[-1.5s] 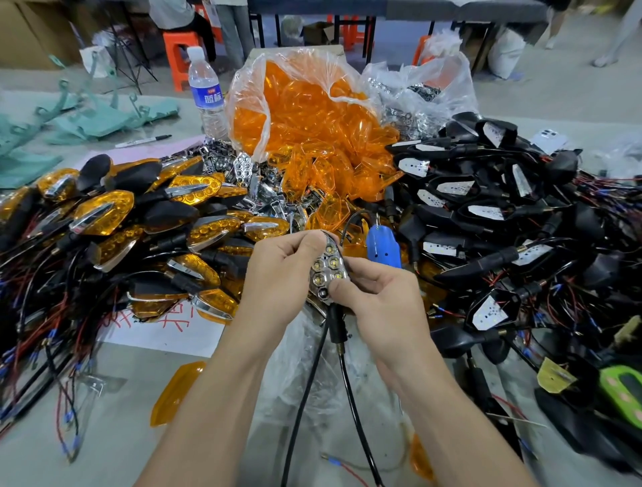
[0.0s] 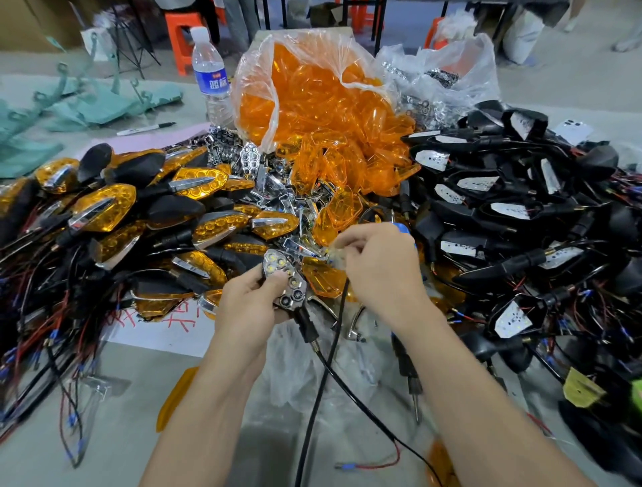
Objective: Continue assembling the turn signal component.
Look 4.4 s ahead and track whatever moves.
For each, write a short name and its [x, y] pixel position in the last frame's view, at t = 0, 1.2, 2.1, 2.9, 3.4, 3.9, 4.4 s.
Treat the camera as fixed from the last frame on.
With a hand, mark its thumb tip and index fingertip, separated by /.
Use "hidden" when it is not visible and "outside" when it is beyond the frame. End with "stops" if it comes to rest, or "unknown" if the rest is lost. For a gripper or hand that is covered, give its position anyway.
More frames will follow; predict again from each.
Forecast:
black turn signal housing with chrome reflector and cable: [287, 283] [307, 265] [317, 271] [320, 269] [334, 264] stops
amber lens with chrome trim: [326, 257] [319, 270] [336, 268] [339, 266] [348, 264] [350, 267] [340, 272]
left hand: [283, 270]/[302, 269] [303, 256]/[313, 230] [321, 275]/[323, 240] [319, 263]/[321, 236] [329, 256]/[329, 228] [327, 235]/[354, 228] [309, 271]/[322, 244]
right hand: [350, 248]/[330, 248] [314, 290]/[318, 227] [330, 288]/[322, 242] [337, 289]/[325, 281] [331, 274]/[324, 242] [337, 266]/[338, 223] [313, 287]/[321, 220]

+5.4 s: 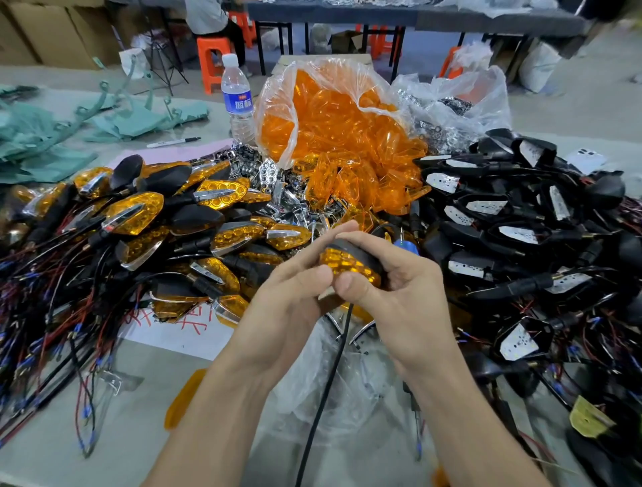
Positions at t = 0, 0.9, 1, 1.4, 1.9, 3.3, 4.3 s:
black turn signal housing with chrome reflector and cable: [355, 257] [352, 251] [356, 251] [338, 255] [353, 252] [351, 261] [354, 258]
amber lens with chrome trim: [348, 267] [347, 261] [350, 260] [357, 251] [369, 261] [370, 259] [376, 263]
left hand: [347, 271]/[355, 232] [335, 243]/[360, 229] [338, 238]/[366, 228] [374, 256]/[378, 236] [381, 267]/[384, 224] [362, 264]/[367, 230] [371, 290]/[362, 217]
right hand: [334, 275]/[336, 240] [324, 269]/[338, 227] [331, 266]/[335, 232] [359, 257]/[352, 228] [399, 240]/[364, 226] [367, 294]/[364, 223] [387, 246]/[367, 229]

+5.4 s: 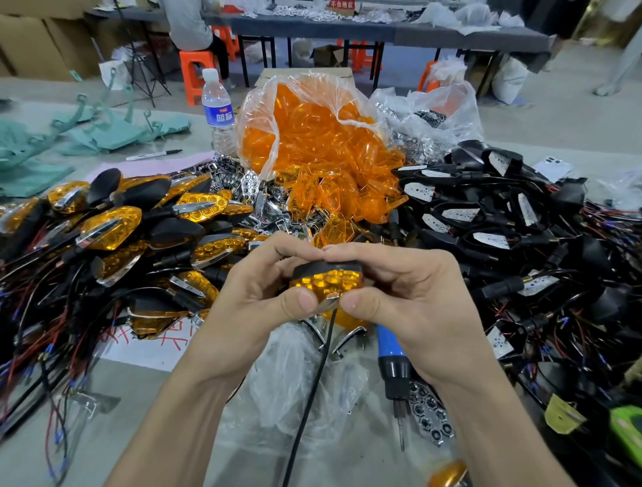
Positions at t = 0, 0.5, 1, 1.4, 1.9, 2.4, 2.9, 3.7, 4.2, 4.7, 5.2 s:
black turn signal housing with chrome reflector and cable: [326, 270] [316, 269] [307, 270] [205, 291] [219, 307] [240, 312] [269, 305] [275, 303] [275, 309] [272, 301] [279, 304]
amber lens with chrome trim: [328, 284] [337, 278] [299, 263] [214, 314] [229, 329] hidden hidden hidden hidden hidden hidden
small screw: hidden hidden hidden hidden hidden hidden hidden [295, 316] [293, 324] [289, 289] [285, 281]
left hand: [326, 281]/[326, 253] [325, 284]/[339, 265] [316, 281]/[313, 215] [188, 277]/[212, 273] [204, 295]/[224, 281] [229, 296]/[245, 283] [257, 291]/[272, 273] [261, 292]/[274, 275] [265, 295]/[278, 278] [261, 289]/[277, 272] [270, 289]/[282, 271]
right hand: [338, 291]/[329, 245] [320, 286]/[316, 248] [316, 227]/[314, 228] [292, 350]/[297, 352] [291, 341]/[283, 345] [296, 330]/[287, 337] [307, 306]/[298, 315] [311, 318]/[307, 316] [314, 327]/[303, 325] [296, 295]/[286, 286] [289, 273]/[287, 281]

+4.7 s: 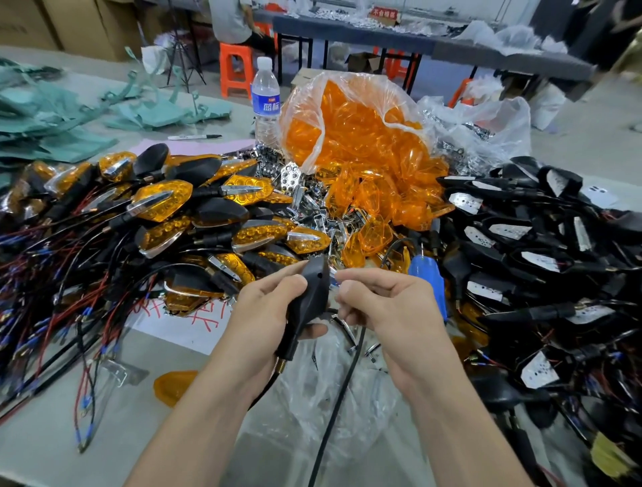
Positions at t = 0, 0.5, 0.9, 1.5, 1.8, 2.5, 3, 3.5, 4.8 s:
black turn signal housing with chrome reflector and cable: [310, 292] [317, 296] [316, 304] [311, 297] [302, 297] [273, 307] [281, 318] [295, 317] [292, 322]
blue electric screwdriver: [428, 284] [428, 284] [428, 284] [428, 284] [437, 310] [484, 287] [514, 285] [517, 270] [572, 284]
small screw: [334, 282] [329, 274] [322, 279] [320, 274] [309, 273] [282, 283] hidden hidden hidden
left hand: [300, 279]/[319, 264] [309, 280]/[324, 264] [311, 284]/[327, 270] [299, 278]/[318, 274] [287, 278]/[310, 275] [261, 290]/[273, 271] [271, 298]/[281, 280] [289, 298]/[289, 272] [294, 299]/[282, 272]
right hand: [339, 289]/[333, 279] [334, 266]/[333, 274] [322, 275]/[332, 278] [400, 259]/[399, 267] [407, 319]/[447, 319] [459, 268]/[435, 259] [426, 250]/[453, 246] [423, 240]/[448, 229] [391, 275]/[421, 253]

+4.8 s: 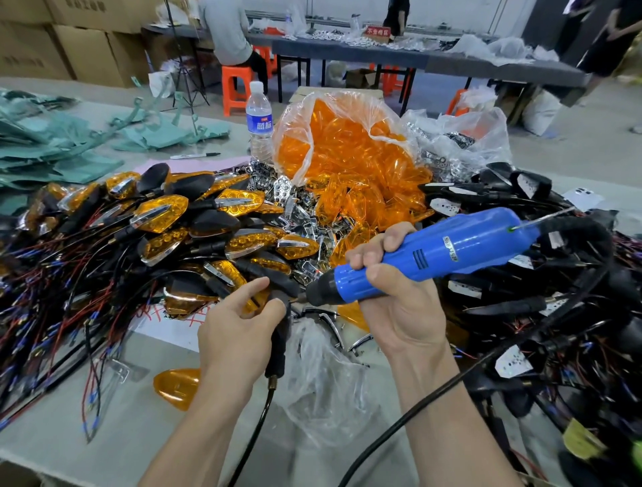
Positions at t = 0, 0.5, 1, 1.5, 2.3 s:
black turn signal housing with chrome reflector and cable: [279, 319] [273, 315] [274, 323] [244, 294] [245, 277]
blue electric screwdriver: [431, 253] [437, 258] [431, 264] [464, 266] [435, 309]
left hand: [280, 298]/[270, 274] [276, 296]/[274, 261] [276, 301]/[279, 268] [246, 301]/[249, 255] [253, 287]/[262, 258]
right hand: [358, 271]/[384, 250] [361, 275]/[388, 251] [354, 286]/[381, 253] [414, 264]/[423, 230] [415, 293]/[418, 296]

